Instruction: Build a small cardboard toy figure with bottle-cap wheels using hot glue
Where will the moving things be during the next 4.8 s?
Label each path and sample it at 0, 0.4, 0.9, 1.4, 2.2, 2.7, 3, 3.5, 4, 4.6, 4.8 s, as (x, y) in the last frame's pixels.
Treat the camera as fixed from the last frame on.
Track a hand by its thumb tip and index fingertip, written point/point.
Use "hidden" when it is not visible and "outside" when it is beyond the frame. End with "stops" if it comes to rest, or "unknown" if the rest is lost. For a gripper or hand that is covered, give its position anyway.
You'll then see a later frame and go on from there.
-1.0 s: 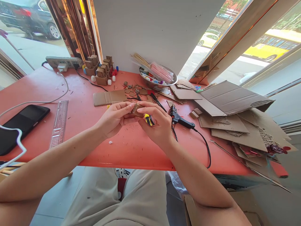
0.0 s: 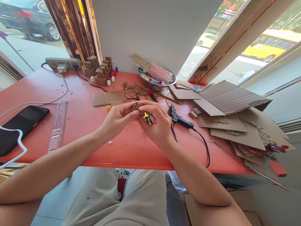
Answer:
small folded cardboard box: (136, 107) (135, 107) (137, 111) (138, 113) (139, 111) (138, 109) (138, 109) (137, 109) (135, 105) (127, 100) (126, 100)
left hand: (150, 113)/(148, 109) (145, 114)/(144, 104) (147, 112)/(146, 106) (149, 118)/(146, 110) (142, 120)/(139, 102) (140, 116)/(134, 97) (139, 115)/(133, 94) (139, 116)/(133, 94) (133, 106)/(130, 90) (122, 92)/(131, 96) (122, 93)/(133, 95)
right hand: (137, 113)/(134, 112) (132, 117)/(134, 109) (139, 117)/(136, 102) (134, 121)/(134, 105) (136, 120)/(138, 107) (135, 121)/(140, 100) (135, 120)/(143, 102) (135, 122)/(144, 101) (142, 116)/(144, 99) (167, 93)/(164, 94) (170, 93)/(172, 88)

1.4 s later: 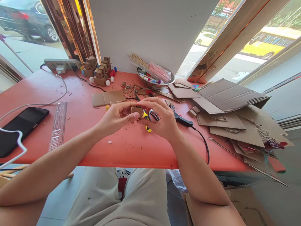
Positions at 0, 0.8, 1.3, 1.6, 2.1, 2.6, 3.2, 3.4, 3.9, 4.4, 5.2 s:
small folded cardboard box: (137, 112) (138, 110) (137, 109) (137, 108) (136, 108) (134, 104) (126, 99) (125, 100) (131, 105) (133, 104) (128, 100)
black hot glue gun: (178, 117) (178, 117) (178, 117) (178, 117) (178, 117) (178, 117) (178, 117) (178, 117) (178, 117) (178, 117) (173, 114)
left hand: (148, 117)/(145, 109) (141, 119)/(138, 101) (139, 115)/(133, 96) (138, 114)/(132, 94) (138, 115)/(132, 94) (132, 106)/(128, 89) (120, 92)/(130, 96) (121, 93)/(131, 95) (129, 99)/(140, 98) (129, 98)/(133, 97) (128, 96)/(118, 88)
right hand: (133, 121)/(133, 105) (135, 120)/(137, 106) (134, 120)/(139, 100) (134, 120)/(142, 101) (134, 121)/(143, 101) (141, 116)/(143, 99) (165, 92)/(163, 93) (169, 92)/(170, 87) (138, 119)/(133, 110) (139, 115)/(134, 109) (176, 120)/(172, 113)

